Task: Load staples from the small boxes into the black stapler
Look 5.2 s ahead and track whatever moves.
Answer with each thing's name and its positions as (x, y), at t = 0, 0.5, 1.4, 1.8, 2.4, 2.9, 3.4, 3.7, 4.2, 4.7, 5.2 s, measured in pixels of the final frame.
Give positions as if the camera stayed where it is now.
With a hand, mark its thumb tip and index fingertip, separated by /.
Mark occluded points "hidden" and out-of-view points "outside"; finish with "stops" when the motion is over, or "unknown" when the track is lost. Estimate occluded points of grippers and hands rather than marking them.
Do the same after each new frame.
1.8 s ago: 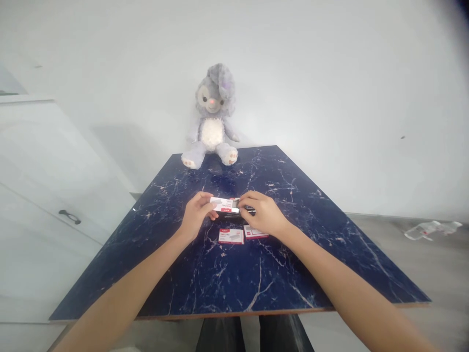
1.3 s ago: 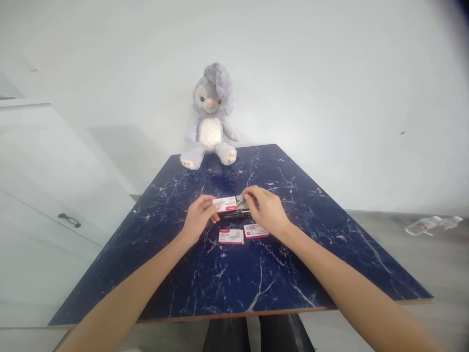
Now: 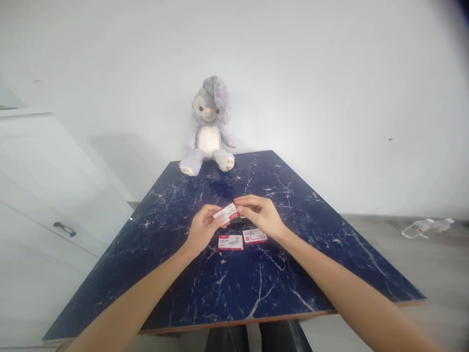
black stapler: (236, 223) (236, 223) (236, 223) (231, 212) (231, 212) (228, 214) (228, 212) (232, 209) stops
red and white staple box: (226, 214) (219, 229) (219, 229) (219, 229) (219, 229) (219, 229) (219, 229) (219, 229) (219, 229) (217, 233) (223, 222)
left hand: (224, 214)/(220, 210) (208, 212)/(210, 215) (208, 206)/(211, 203) (213, 208)/(215, 208) (214, 217)/(216, 211) (213, 217)/(216, 212) (214, 216)/(216, 211) (218, 217)/(218, 210) (224, 220)/(228, 212) (215, 239)/(226, 226) (222, 225)/(225, 216)
right hand: (239, 206)/(236, 202) (253, 212)/(250, 206) (251, 216)/(249, 213) (251, 215)/(248, 214) (254, 213)/(253, 214) (246, 215)/(249, 217) (246, 213)/(247, 216) (245, 215)/(238, 204) (241, 217)/(241, 187) (247, 210)/(243, 208) (247, 210)/(242, 209)

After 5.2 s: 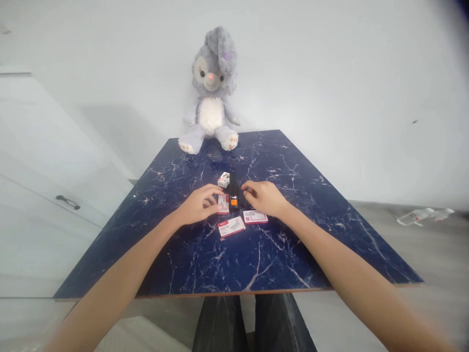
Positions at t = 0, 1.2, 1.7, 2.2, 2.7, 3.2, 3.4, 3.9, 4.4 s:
red and white staple box: (232, 227) (221, 201) (224, 203) (225, 198) (223, 205) (219, 208) (218, 209) (223, 206) (223, 208)
red and white staple box: (256, 217) (256, 217) (256, 217) (253, 214) (255, 199) (224, 190) (220, 198) (225, 196) (226, 197)
left hand: (221, 207)/(224, 197) (220, 215)/(221, 202) (226, 215)/(226, 187) (227, 212)/(226, 184) (227, 215)/(224, 181) unknown
right hand: (247, 192)/(242, 191) (247, 193)/(243, 193) (245, 198)/(243, 199) (255, 226)/(255, 213) (255, 210)/(252, 197) (230, 201)/(228, 193) (229, 202)/(226, 196) (238, 190)/(239, 192) (236, 188)/(240, 195)

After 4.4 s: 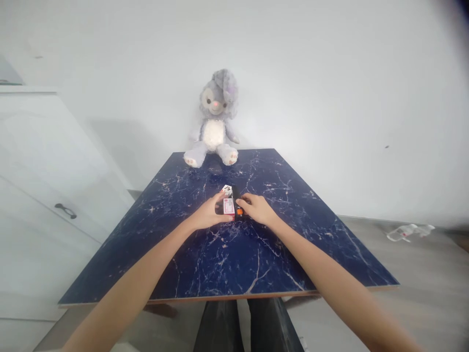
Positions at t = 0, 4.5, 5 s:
black stapler: (238, 203) (300, 189) (300, 189)
red and white staple box: (229, 214) (290, 193) (290, 193)
red and white staple box: (229, 205) (290, 188) (290, 188)
small white box with black print: (227, 191) (283, 182) (283, 182)

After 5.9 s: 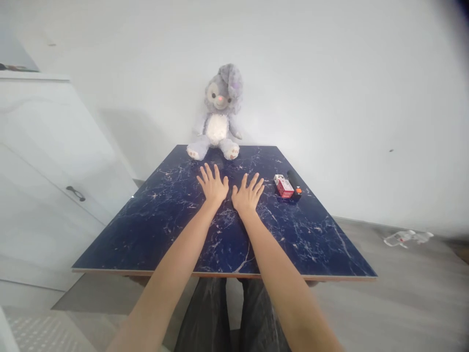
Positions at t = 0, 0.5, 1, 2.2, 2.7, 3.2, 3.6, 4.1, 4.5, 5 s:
black stapler: (295, 186) (295, 186) (295, 186) (208, 180) (195, 180) (198, 189) stops
red and white staple box: (285, 194) (285, 194) (285, 194) (193, 188) (190, 185) (186, 181) stops
red and white staple box: (285, 190) (285, 190) (285, 190) (194, 185) (178, 180) (186, 179) stops
red and white staple box: (285, 185) (285, 185) (285, 185) (196, 181) (181, 177) (185, 176) stops
small white box with black print: (278, 178) (278, 178) (278, 178) (204, 175) (197, 174) stops
left hand: (226, 178)/(215, 165) (227, 184)/(224, 169) (233, 184)/(238, 177) (168, 178)/(174, 178) (183, 185)/(181, 175) (182, 184)/(181, 176) (181, 182)/(181, 177) (177, 181)/(179, 179) (183, 193)/(183, 189) (186, 193)/(183, 193)
right hand: (236, 187)/(248, 175) (231, 185)/(235, 181) (238, 184)/(241, 174) (205, 175)/(211, 181) (207, 181)/(204, 173) (223, 183)/(219, 177) (222, 192)/(215, 188) (226, 179)/(223, 178) (226, 193)/(223, 193) (216, 194)/(214, 192)

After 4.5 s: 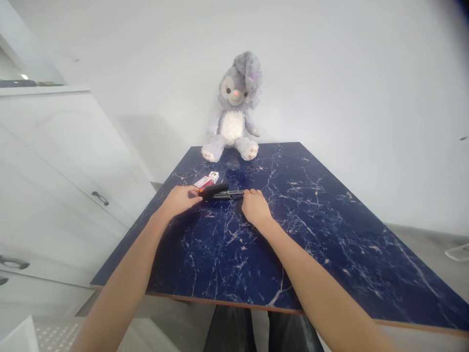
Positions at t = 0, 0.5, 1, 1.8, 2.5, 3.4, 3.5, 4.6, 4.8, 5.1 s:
black stapler: (215, 193) (215, 193) (216, 193) (218, 191) (223, 190) (220, 191) (220, 191) (226, 191) stops
red and white staple box: (202, 181) (202, 181) (202, 181) (202, 181) (202, 181) (202, 181) (201, 186) (218, 198) (218, 199) (210, 196)
left hand: (201, 199)/(201, 195) (203, 199)/(200, 198) (207, 201)/(202, 202) (208, 200)/(204, 201) (195, 183)/(194, 183) (193, 185)/(195, 183) (196, 189)/(199, 187) (209, 196)/(213, 191) (211, 199)/(212, 194) (205, 193)/(205, 190)
right hand: (249, 199)/(245, 198) (237, 200)/(234, 197) (236, 201)/(232, 197) (234, 200)/(231, 197) (242, 189)/(240, 185) (237, 194)/(237, 191) (237, 194)/(236, 191) (220, 205)/(219, 192) stops

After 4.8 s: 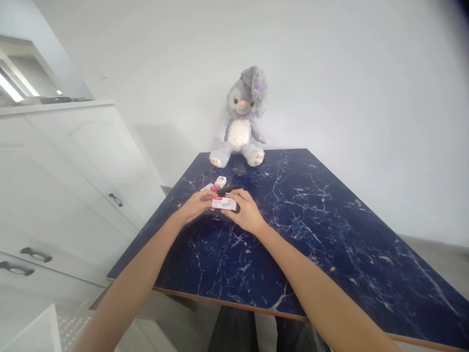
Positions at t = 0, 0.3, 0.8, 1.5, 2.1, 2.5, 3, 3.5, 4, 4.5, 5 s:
black stapler: (230, 194) (230, 194) (230, 194) (230, 194) (227, 196) (226, 197) (224, 198) stops
red and white staple box: (224, 203) (216, 200) (220, 196) (218, 200) (227, 197) (225, 198) (204, 204) stops
left hand: (217, 203)/(218, 198) (212, 197)/(212, 195) (213, 194)/(212, 192) (213, 195)/(212, 194) (219, 198)/(218, 196) (220, 201)/(221, 193) (208, 199)/(211, 195) (207, 194)/(213, 191) (201, 190)/(203, 190) (206, 196)/(207, 189) (208, 199)/(212, 192)
right hand: (224, 211)/(224, 198) (225, 210)/(226, 198) (233, 199)/(230, 194) (230, 201)/(228, 197) (239, 193)/(237, 193) (231, 202)/(229, 194) (237, 205)/(242, 189) (238, 205)/(240, 190) (238, 206)/(237, 194) stops

